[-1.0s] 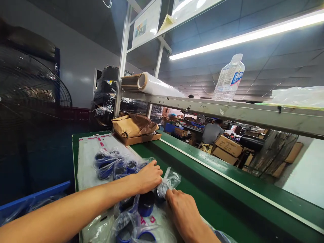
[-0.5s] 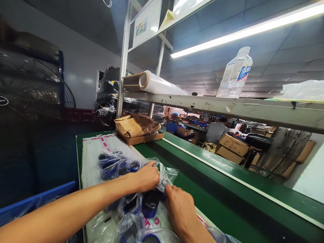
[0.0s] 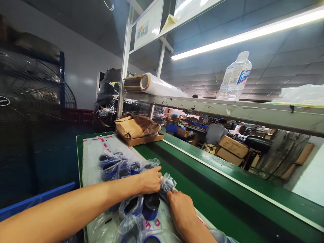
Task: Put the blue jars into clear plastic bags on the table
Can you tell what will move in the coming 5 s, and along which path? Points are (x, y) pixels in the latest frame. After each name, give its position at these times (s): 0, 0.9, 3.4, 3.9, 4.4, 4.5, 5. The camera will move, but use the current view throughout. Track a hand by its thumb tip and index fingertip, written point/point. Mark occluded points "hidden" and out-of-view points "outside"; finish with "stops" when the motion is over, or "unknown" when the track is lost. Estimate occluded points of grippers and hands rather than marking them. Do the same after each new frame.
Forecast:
blue jar with dark interior: (164, 192) (178, 210) stops
clear plastic bag: (167, 184) (179, 207) stops
clear plastic bag: hidden hidden hidden hidden outside outside (169, 187)
left hand: (158, 190)/(157, 188) (169, 181)/(162, 187) unknown
right hand: (168, 202)/(169, 200) (197, 188)/(192, 189) unknown

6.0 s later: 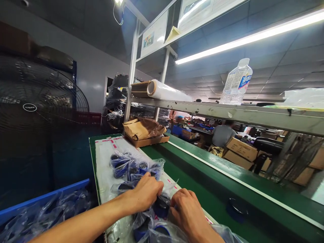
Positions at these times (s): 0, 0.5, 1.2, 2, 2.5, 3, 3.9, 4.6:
blue jar with dark interior: (162, 206) (162, 206) (162, 206) (162, 206) (162, 206) (170, 197) (170, 193) (171, 190)
clear plastic bag: (166, 196) (173, 193) (169, 187) (169, 184) (165, 188) (167, 186) stops
left hand: (151, 193)/(157, 196) (154, 202)/(160, 198) (153, 198)/(155, 204) (158, 204)/(159, 198) unknown
right hand: (175, 207)/(171, 209) (170, 214)/(171, 213) (175, 202)/(173, 204) (173, 200)/(172, 202) (170, 210)/(170, 209) (173, 205)/(172, 208) (177, 194)/(175, 198) (172, 198)/(174, 194)

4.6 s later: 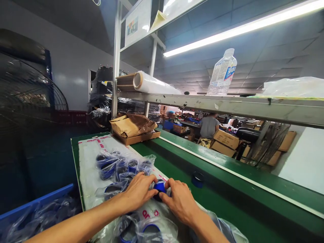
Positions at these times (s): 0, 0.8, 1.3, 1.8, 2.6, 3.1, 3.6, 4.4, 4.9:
blue jar with dark interior: (159, 189) (161, 193) (161, 186) (162, 190) (164, 189) (166, 188) (166, 190) (165, 193) (168, 194)
clear plastic bag: (158, 184) (160, 191) (155, 193) (154, 193) (156, 191) (158, 182) (160, 180) (159, 184) (162, 188)
left hand: (154, 192)/(156, 186) (155, 186)/(156, 185) (151, 187)/(154, 190) (152, 180)/(154, 185) (151, 184)/(154, 187) (159, 180)/(156, 185) (152, 189)/(159, 183) (158, 182)/(159, 181) (157, 190)/(160, 189)
right hand: (163, 195)/(165, 190) (165, 188)/(169, 191) (159, 190)/(161, 177) (165, 193)/(163, 178) (167, 193)/(167, 178) (169, 192)/(170, 179) (168, 192)/(170, 180) (162, 195)/(167, 180) (163, 193)/(170, 185)

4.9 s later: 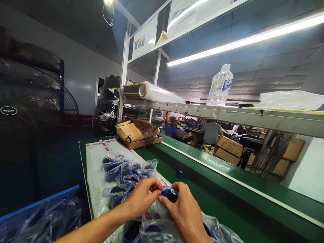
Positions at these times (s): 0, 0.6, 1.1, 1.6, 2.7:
blue jar with dark interior: (170, 195) (171, 192) (171, 194) (163, 205) (160, 194)
clear plastic bag: (164, 190) (167, 188) (167, 190) (162, 202) (161, 196)
left hand: (160, 192)/(163, 191) (161, 195)/(159, 201) (161, 189)/(160, 195) (161, 196)/(155, 198) (160, 202)/(160, 204)
right hand: (165, 195)/(172, 188) (171, 183)/(176, 189) (169, 185)/(175, 190) (174, 187)/(169, 194) (180, 171)/(182, 171)

